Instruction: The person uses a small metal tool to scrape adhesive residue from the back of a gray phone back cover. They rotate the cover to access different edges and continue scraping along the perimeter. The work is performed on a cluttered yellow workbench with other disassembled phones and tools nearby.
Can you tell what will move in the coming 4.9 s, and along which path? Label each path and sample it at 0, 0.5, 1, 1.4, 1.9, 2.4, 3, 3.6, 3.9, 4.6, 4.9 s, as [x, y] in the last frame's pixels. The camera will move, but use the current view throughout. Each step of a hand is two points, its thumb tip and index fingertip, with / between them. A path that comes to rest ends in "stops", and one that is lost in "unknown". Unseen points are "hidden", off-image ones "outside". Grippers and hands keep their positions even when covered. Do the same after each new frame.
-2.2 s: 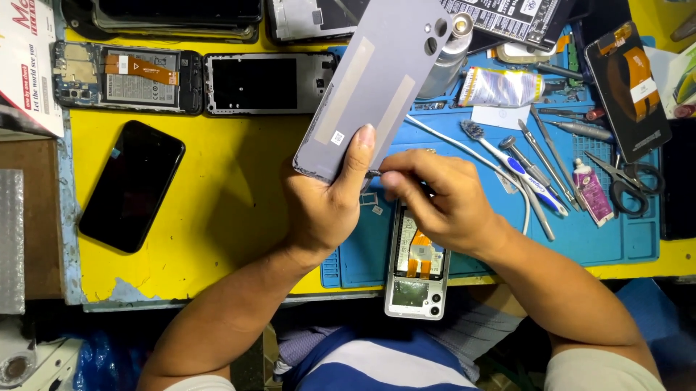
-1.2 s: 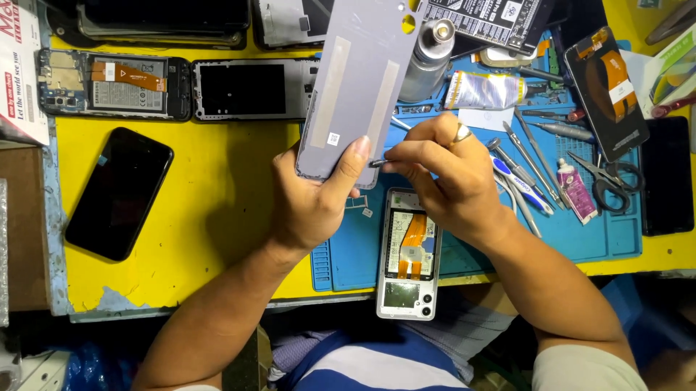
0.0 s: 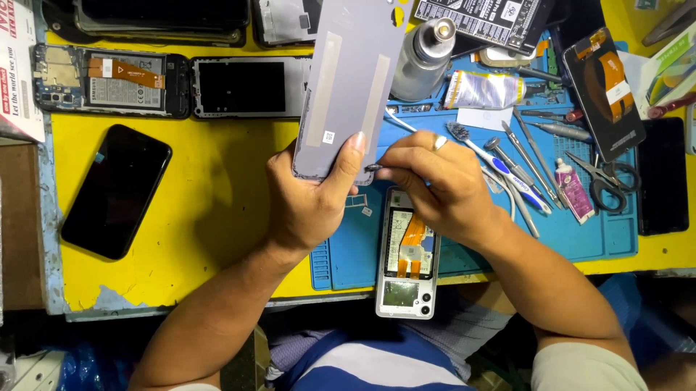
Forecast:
gray phone back cover: [349, 85] [331, 76] [342, 82] [344, 82] [343, 82] [341, 84] [338, 84] [343, 87] [334, 85] [312, 76] [288, 103]
small metal scraping tool: [378, 167] [389, 166] [372, 166] [372, 171] [375, 171] [377, 172] [376, 174] [374, 174] [372, 173] [385, 160] [397, 151]
left hand: [363, 137]/[359, 156] [353, 128]/[347, 145] [357, 138]/[350, 149] [361, 141]/[353, 155] [359, 142]/[351, 156] [357, 143]/[352, 157] [356, 140]/[351, 157] [357, 139]/[349, 162] [353, 138]/[345, 158] [335, 144]/[336, 144] [359, 152]/[341, 119]
right hand: [380, 165]/[377, 165] [388, 168]/[383, 161] [389, 164]/[373, 165] [384, 174]/[372, 169] [382, 173]/[374, 169] [382, 174]/[378, 169] [378, 181]/[380, 170] [381, 174]/[372, 177] [378, 178]/[375, 175] [385, 161]/[384, 162] [407, 141]/[400, 145]

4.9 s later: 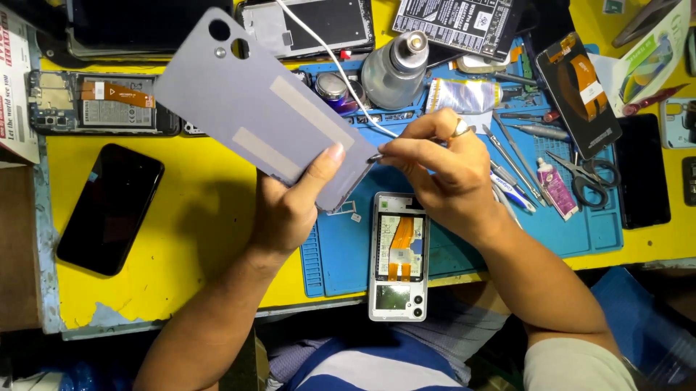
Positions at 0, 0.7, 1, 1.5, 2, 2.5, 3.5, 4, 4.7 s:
gray phone back cover: [272, 116] [256, 122] [255, 123] [258, 128] [253, 128] [248, 130] [243, 139] [244, 134] [249, 133]
small metal scraping tool: [378, 157] [373, 147] [371, 152] [373, 153] [371, 156] [369, 149] [364, 156] stops
left hand: [341, 159]/[324, 129] [334, 151]/[312, 118] [343, 151]/[306, 115] [346, 149]/[310, 115] [336, 150]/[308, 119] [328, 149]/[317, 119] [326, 151]/[316, 117] [326, 150]/[314, 119] [333, 153]/[305, 119]
right hand: [387, 147]/[380, 151] [383, 147]/[374, 140] [383, 152]/[370, 151] [382, 157]/[370, 152] [383, 154]/[371, 156] [380, 152]/[374, 147] [376, 158]/[361, 153] [377, 160]/[363, 152] [379, 163]/[364, 156]

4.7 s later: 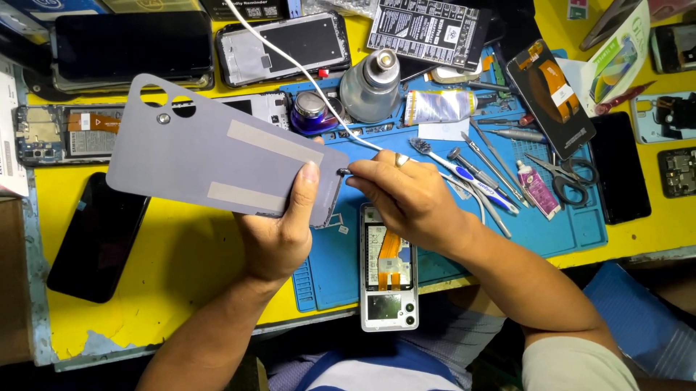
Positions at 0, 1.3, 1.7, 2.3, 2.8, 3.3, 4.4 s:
small metal scraping tool: [348, 173] [340, 182] [345, 174] [345, 178] [338, 192] [342, 176] [344, 182]
left hand: [315, 170]/[286, 140] [308, 167]/[290, 137] [309, 168]/[288, 138] [312, 168]/[296, 140] [305, 163]/[293, 136] [302, 167]/[287, 139] [315, 166]/[278, 138]
right hand: [361, 177]/[346, 171] [356, 181]/[340, 179] [357, 177]/[343, 172] [366, 180]/[344, 179] [354, 188]/[337, 188] [356, 177]/[341, 173] [371, 173]/[344, 177]

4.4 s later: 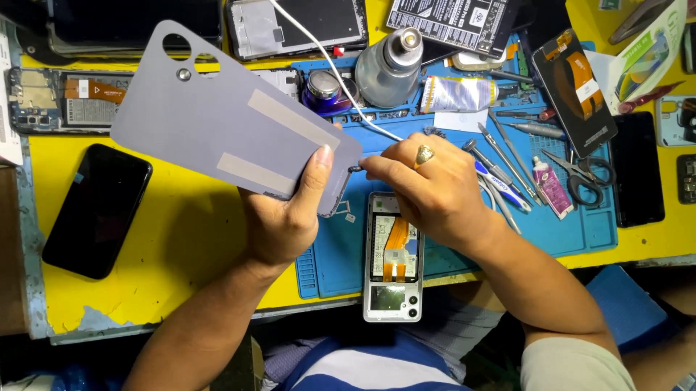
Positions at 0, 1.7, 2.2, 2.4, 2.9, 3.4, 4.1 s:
gray phone back cover: [245, 124] [254, 185] [269, 129] [276, 105] [296, 36] [255, 82] [244, 83]
small metal scraping tool: [359, 168] [317, 186] hidden hidden hidden [379, 110] [374, 127]
left hand: [330, 150]/[293, 117] [258, 190]/[277, 194] unknown
right hand: [388, 160]/[360, 163] [343, 192]/[327, 185] unknown

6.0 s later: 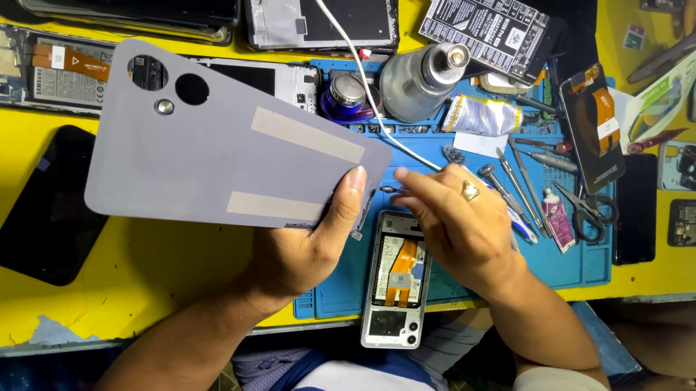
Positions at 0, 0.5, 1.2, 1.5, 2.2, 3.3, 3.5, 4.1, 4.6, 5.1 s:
gray phone back cover: [246, 150] [254, 150] [252, 144] stops
small metal scraping tool: [394, 190] [382, 193] [389, 190] [381, 193] [383, 198] [378, 197] [380, 200] [382, 201] [379, 204] [381, 210]
right hand: [407, 194]/[403, 169] [421, 192]/[390, 184] [403, 199]/[398, 183] [398, 197]/[391, 183] [396, 198]/[389, 190] [392, 204]/[387, 189] [398, 202]/[386, 193] [393, 205]/[387, 194] [388, 206]/[384, 197] [376, 225]/[387, 203]

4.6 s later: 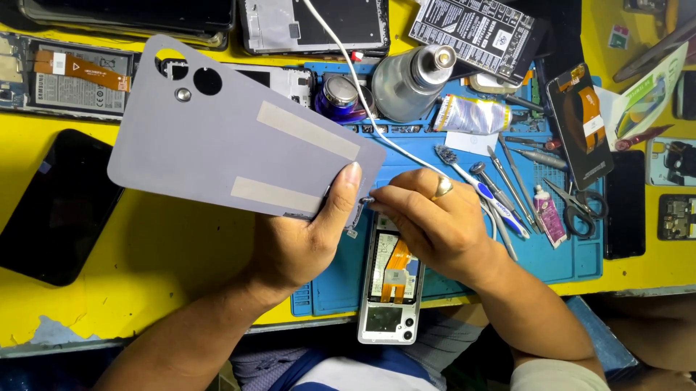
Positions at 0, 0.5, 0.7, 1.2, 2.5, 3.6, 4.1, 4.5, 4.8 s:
gray phone back cover: [253, 139] [249, 140] [253, 143] [247, 144] [235, 146] [236, 146] [242, 142] stops
small metal scraping tool: [372, 200] [374, 206] [370, 203] [374, 194] [373, 198] [367, 200] [363, 210] stops
right hand: [381, 201]/[377, 193] [370, 221]/[380, 200] [379, 204]/[375, 196] [390, 199]/[385, 187] [380, 201]/[376, 187] [381, 202]/[376, 192] [388, 206]/[371, 201] [382, 208]/[371, 207] [382, 207]/[375, 201]

